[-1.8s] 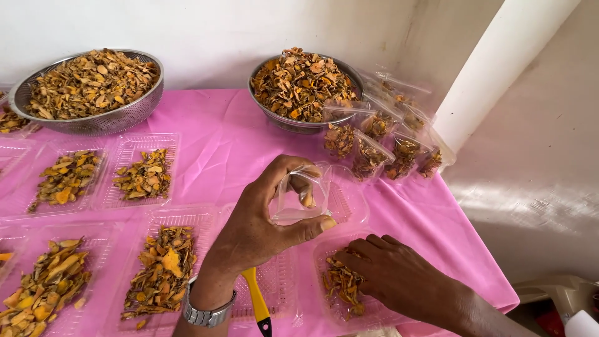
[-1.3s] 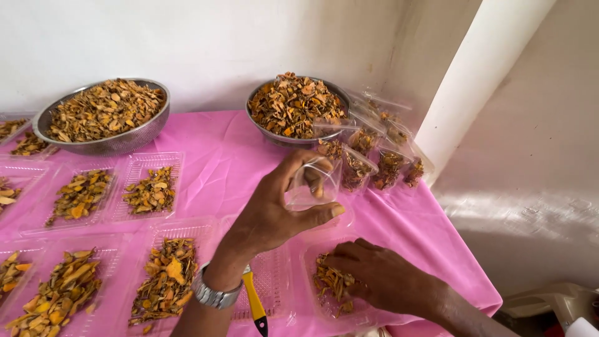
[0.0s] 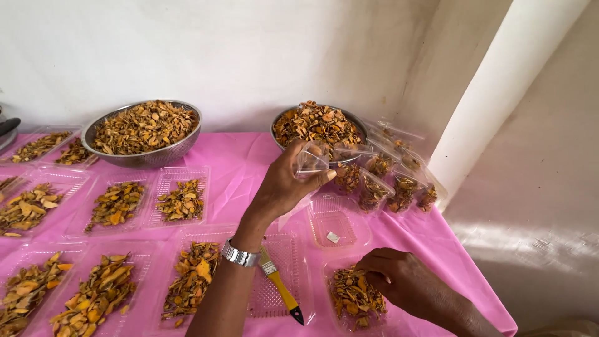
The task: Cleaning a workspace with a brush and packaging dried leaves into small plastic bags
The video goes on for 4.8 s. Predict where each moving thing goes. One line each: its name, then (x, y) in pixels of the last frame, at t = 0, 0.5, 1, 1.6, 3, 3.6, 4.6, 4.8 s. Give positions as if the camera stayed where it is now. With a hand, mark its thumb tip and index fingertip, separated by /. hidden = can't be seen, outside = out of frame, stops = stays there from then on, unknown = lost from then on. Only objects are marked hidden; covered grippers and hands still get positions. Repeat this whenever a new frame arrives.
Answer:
small clear zip bag: (309, 166) (292, 209) (302, 217) (337, 197) (345, 193) (345, 187) (341, 189) (339, 189)
pinch of dried orange-brown leaves: hidden hidden (328, 202) (348, 180) (350, 178) hidden hidden hidden
left hand: (331, 173)/(321, 156) (313, 225)/(305, 198) (323, 232)/(311, 203) (369, 210)/(353, 178) (378, 196)/(365, 174) (376, 190)/(364, 169) (364, 187)/(355, 175) (362, 187)/(353, 173)
right hand: (366, 276)/(357, 270) (364, 276)/(353, 269) (335, 200)/(323, 196) (354, 183)/(349, 180) (361, 177)/(357, 185) (350, 160)/(346, 168) (352, 295)/(341, 276) (352, 288)/(339, 272)

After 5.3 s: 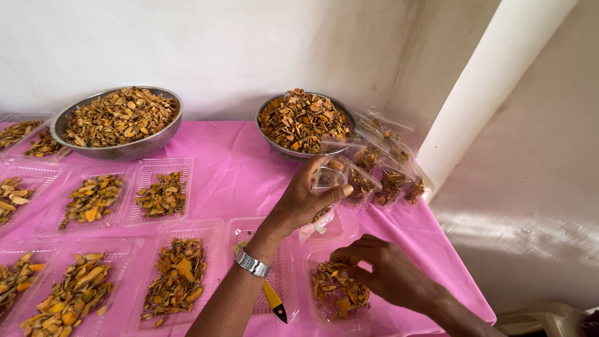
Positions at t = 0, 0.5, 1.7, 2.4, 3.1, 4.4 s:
pinch of dried orange-brown leaves: (343, 266) (357, 148) (338, 174) hidden hidden hidden
pinch of dried orange-brown leaves: hidden hidden hidden hidden (335, 281) (366, 212)
left hand: (348, 188)/(340, 174) (356, 193)/(348, 177) (359, 198)/(348, 176) (350, 188)/(342, 172) (355, 193)/(346, 178) (360, 199)/(350, 177)
right hand: (342, 272)/(331, 255) (357, 160)/(352, 136) (348, 170)/(340, 177) (348, 307)/(330, 261) (335, 287)/(330, 276) (368, 219)/(361, 202)

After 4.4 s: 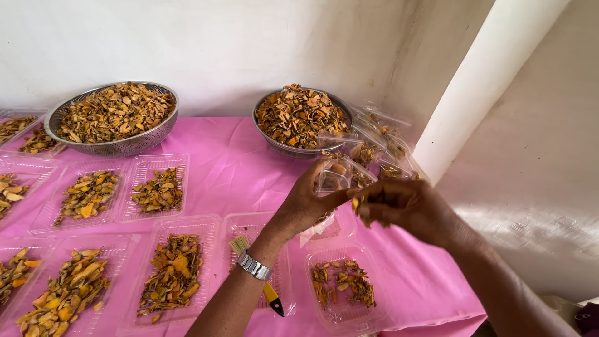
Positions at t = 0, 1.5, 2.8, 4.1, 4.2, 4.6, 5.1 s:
small clear zip bag: (330, 187) (331, 192) (318, 178) (327, 190) (327, 189) (328, 188) (338, 193)
pinch of dried orange-brown leaves: hidden hidden hidden hidden hidden (361, 242) (348, 163)
left hand: (355, 195)/(345, 173) (359, 201)/(348, 175) (342, 182)/(333, 156) (346, 195)/(339, 178) (346, 196)/(339, 178) (350, 195)/(341, 174) (369, 201)/(357, 174)
right hand: (363, 215)/(356, 198) (342, 161)/(328, 162) (345, 166)/(346, 161) (364, 285)/(360, 285) (363, 282)/(359, 284) (360, 252)/(349, 237) (345, 176)/(341, 156)

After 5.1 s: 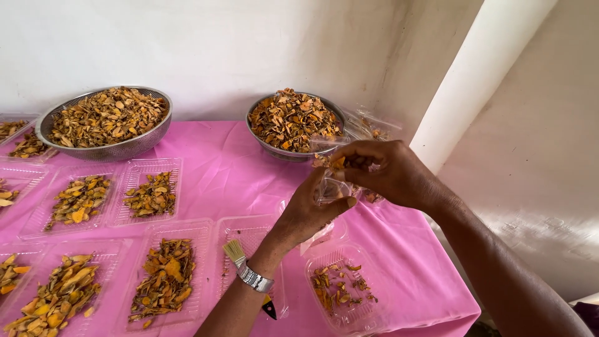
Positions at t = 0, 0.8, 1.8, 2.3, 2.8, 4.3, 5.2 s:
small clear zip bag: (329, 195) (321, 186) (317, 189) (323, 192) stops
pinch of dried orange-brown leaves: hidden hidden hidden hidden (319, 282) (342, 281) (353, 269)
left hand: (359, 202)/(348, 176) (342, 196)/(332, 172) (333, 200)/(326, 173) (339, 202)/(334, 183) (341, 203)/(337, 184) (346, 203)/(340, 184) (342, 198)/(335, 181)
right hand: (337, 178)/(333, 159) (360, 197)/(353, 179) (321, 309)/(309, 271) (313, 301)/(304, 267) (311, 285)/(311, 280) (356, 295)/(332, 281) (352, 268)/(339, 260)

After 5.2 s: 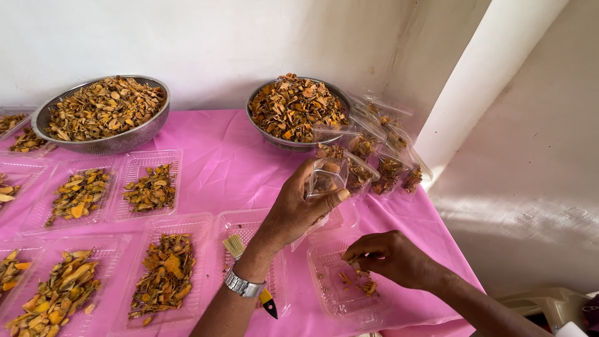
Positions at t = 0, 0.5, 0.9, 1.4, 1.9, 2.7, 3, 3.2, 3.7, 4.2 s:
small clear zip bag: (325, 185) (332, 189) (336, 186) (325, 188) (331, 190) (312, 193) (317, 197) (316, 198) (318, 197) (336, 199)
pinch of dried orange-brown leaves: (357, 265) (369, 245) (366, 151) (334, 156) (336, 168) hidden hidden hidden hidden hidden
left hand: (344, 193)/(337, 174) (355, 197)/(346, 174) (357, 194)/(348, 169) (349, 175)/(340, 162) (356, 191)/(349, 174) (331, 182)/(329, 161) (337, 195)/(334, 171) (338, 197)/(334, 175) (339, 196)/(334, 175) (361, 209)/(352, 183)
right hand: (356, 264)/(343, 256) (366, 243)/(352, 230) (370, 155)/(360, 138) (336, 158)/(330, 147) (346, 167)/(346, 176) (370, 293)/(352, 270) (381, 284)/(360, 270) (382, 279)/(372, 277) (368, 276)/(372, 275) (359, 180)/(365, 171)

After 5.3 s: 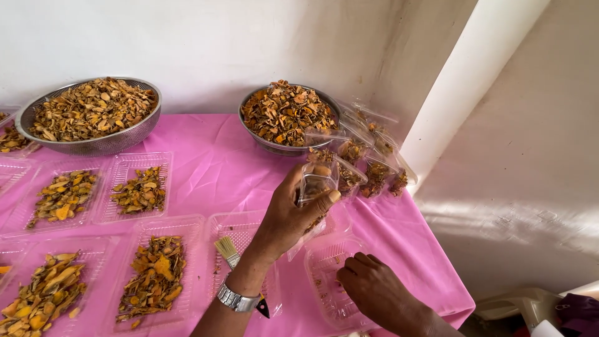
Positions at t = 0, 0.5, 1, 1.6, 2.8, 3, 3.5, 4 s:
small clear zip bag: (316, 195) (315, 194) (322, 201) (306, 207) (306, 205) (304, 212) (318, 238) (320, 240)
left hand: (335, 194)/(329, 177) (335, 198)/(330, 180) (341, 207)/(337, 184) (323, 211)/(322, 190) (324, 209)/(322, 186) (323, 209)/(323, 186) (336, 226)/(343, 200) (344, 228)/(352, 205)
right hand: (342, 281)/(344, 282) (363, 225)/(357, 221) (354, 177)/(352, 180) (370, 286)/(359, 276) (382, 275)/(380, 277) (369, 260)/(367, 259) (339, 208)/(326, 204) (338, 248)/(340, 238)

